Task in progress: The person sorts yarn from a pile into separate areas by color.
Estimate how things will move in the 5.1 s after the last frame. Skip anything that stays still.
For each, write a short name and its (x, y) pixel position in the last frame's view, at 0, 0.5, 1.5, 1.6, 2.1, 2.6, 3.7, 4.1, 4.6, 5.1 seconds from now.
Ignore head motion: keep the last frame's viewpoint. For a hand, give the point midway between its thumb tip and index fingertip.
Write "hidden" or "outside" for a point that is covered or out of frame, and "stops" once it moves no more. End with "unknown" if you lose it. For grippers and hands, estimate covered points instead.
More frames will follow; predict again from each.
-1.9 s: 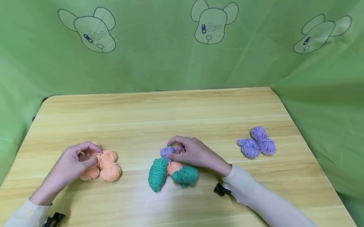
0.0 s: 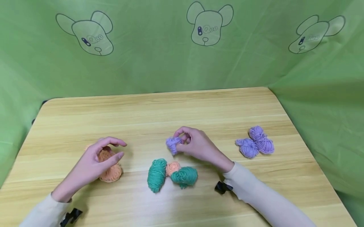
small purple yarn bundle: (173, 144) (182, 140) (213, 133) (215, 133) (230, 133) (244, 135) (256, 142) stops
small peach yarn ball: (173, 168) (173, 168) (173, 168) (173, 168) (173, 168) (173, 168) (175, 167) (175, 165) (174, 161) (171, 156)
left hand: (135, 149) (149, 153) (170, 159) (171, 160) (176, 163) (180, 164) (184, 169) (185, 166) (184, 160) (180, 155)
right hand: (185, 143) (195, 139) (225, 132) (228, 132) (242, 131) (256, 133) (265, 139) (267, 139) (268, 138) (266, 134)

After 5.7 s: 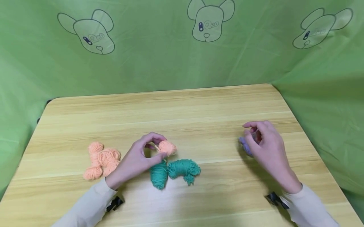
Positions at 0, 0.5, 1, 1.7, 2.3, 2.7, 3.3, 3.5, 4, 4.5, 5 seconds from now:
small peach yarn ball: (167, 148) (156, 142) (138, 143) (112, 147) (99, 157) (100, 163) (99, 165) stops
green yarn skein with loose tuft: (184, 168) (184, 168) (184, 168) (184, 168) (184, 168) (184, 168) (181, 166) (180, 166) (181, 166) (181, 160) (181, 146)
left hand: (175, 148) (165, 142) (148, 142) (122, 146) (109, 156) (107, 163) (108, 164) (108, 164) (109, 163) (111, 154) (126, 156)
right hand: (253, 130) (235, 131) (219, 138) (199, 156) (195, 163) (195, 164) (195, 165) (195, 165) (197, 163) (198, 157) (198, 145)

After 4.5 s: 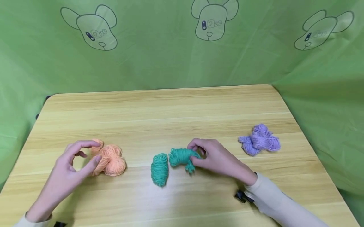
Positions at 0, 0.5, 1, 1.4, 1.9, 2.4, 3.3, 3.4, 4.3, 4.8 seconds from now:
green yarn skein with loose tuft: (184, 158) (184, 144) (180, 131) (180, 119) (178, 113) stops
oval green yarn skein: (160, 170) (160, 170) (160, 170) (160, 170) (160, 170) (161, 170) (163, 170) (163, 170) (158, 138) (162, 125)
left hand: (111, 151) (127, 154) (149, 158) (160, 161) (166, 164) (169, 167) (169, 170) (169, 170) (164, 141) (168, 127)
right hand: (198, 156) (198, 144) (196, 132) (194, 121) (192, 113) (194, 112) (202, 112) (204, 113) (211, 145) (214, 156)

